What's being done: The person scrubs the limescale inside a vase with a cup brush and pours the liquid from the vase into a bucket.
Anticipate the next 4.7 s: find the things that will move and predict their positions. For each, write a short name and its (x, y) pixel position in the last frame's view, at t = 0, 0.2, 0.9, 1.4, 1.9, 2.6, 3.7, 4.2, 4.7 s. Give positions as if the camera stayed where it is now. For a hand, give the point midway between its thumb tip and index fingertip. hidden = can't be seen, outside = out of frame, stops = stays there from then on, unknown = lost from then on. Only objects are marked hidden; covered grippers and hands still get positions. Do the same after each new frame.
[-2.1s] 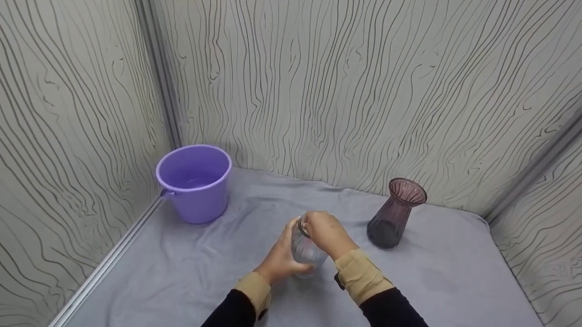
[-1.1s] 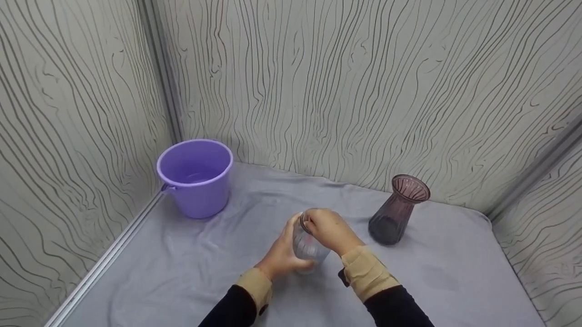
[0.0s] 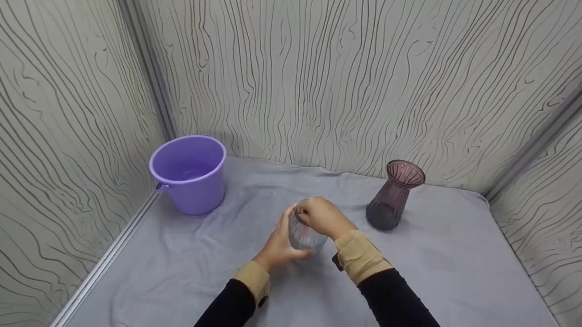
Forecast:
pink-handled white sponge cup brush: (306, 231) (306, 231) (306, 231) (305, 230) (304, 231) (306, 230) (309, 222) (308, 220) (314, 218)
right hand: (307, 225) (308, 223) (307, 223) (307, 223) (308, 221) (310, 222) (314, 215) (316, 217) (331, 212)

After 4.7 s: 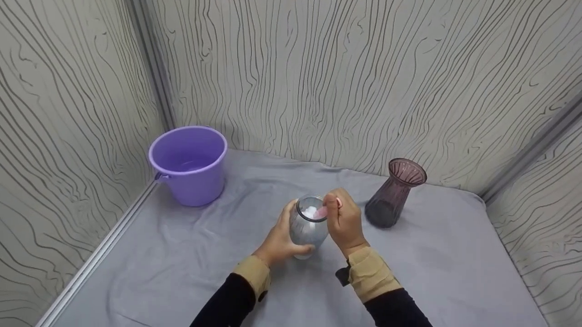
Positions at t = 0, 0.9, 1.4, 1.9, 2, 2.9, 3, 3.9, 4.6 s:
pink-handled white sponge cup brush: (317, 213) (329, 211) (342, 205) (349, 206) (349, 206) (368, 205) (369, 205) (386, 206) (408, 223)
right hand: (334, 208) (355, 205) (377, 200) (387, 199) (388, 200) (410, 199) (413, 199) (432, 206) (453, 231)

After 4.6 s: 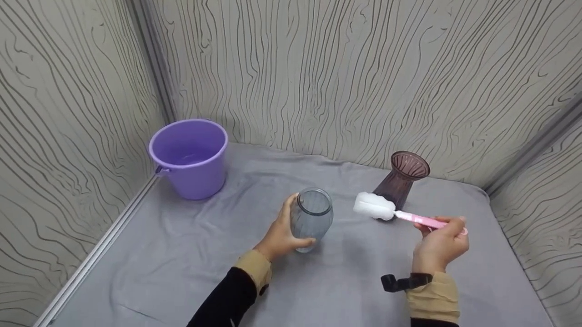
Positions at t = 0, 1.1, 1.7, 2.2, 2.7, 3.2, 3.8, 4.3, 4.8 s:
pink-handled white sponge cup brush: (410, 217) (445, 254) (443, 258) (439, 262) stops
right hand: (456, 225) (489, 282) (478, 279) (465, 285) (461, 287) (454, 291) (448, 289) (442, 282) (427, 261)

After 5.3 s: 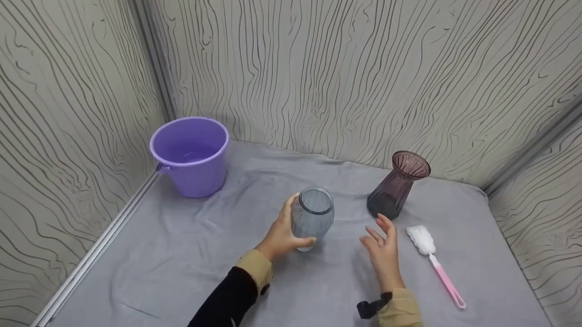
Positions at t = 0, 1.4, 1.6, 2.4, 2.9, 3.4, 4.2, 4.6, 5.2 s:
clear gray ribbed glass vase: (312, 218) (312, 217) (311, 217) (311, 217) (304, 210) (295, 183) (267, 157) (258, 150) (244, 148)
left hand: (314, 224) (313, 224) (314, 224) (311, 226) (303, 218) (292, 194) (270, 172) (257, 165) (240, 160)
right hand: (378, 233) (322, 234) (320, 235) (316, 236) (311, 228) (301, 207) (285, 181) (278, 173) (269, 174)

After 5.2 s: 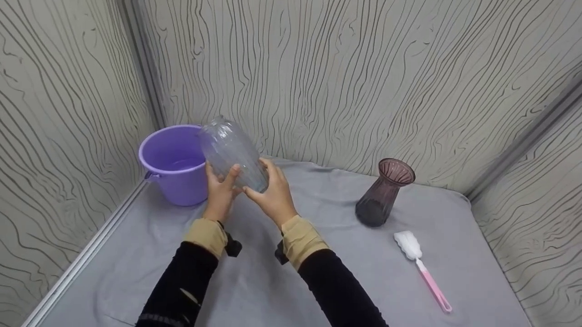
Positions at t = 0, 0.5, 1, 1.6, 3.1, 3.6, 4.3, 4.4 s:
clear gray ribbed glass vase: (234, 155) (227, 158) (223, 158) (219, 158) (212, 154) (207, 154) (202, 151) (202, 152)
left hand: (230, 168) (227, 167) (223, 166) (219, 165) (212, 167) (213, 167) (211, 162) (210, 162)
right hand: (259, 181) (255, 184) (250, 183) (245, 179) (238, 171) (231, 170) (221, 168) (220, 168)

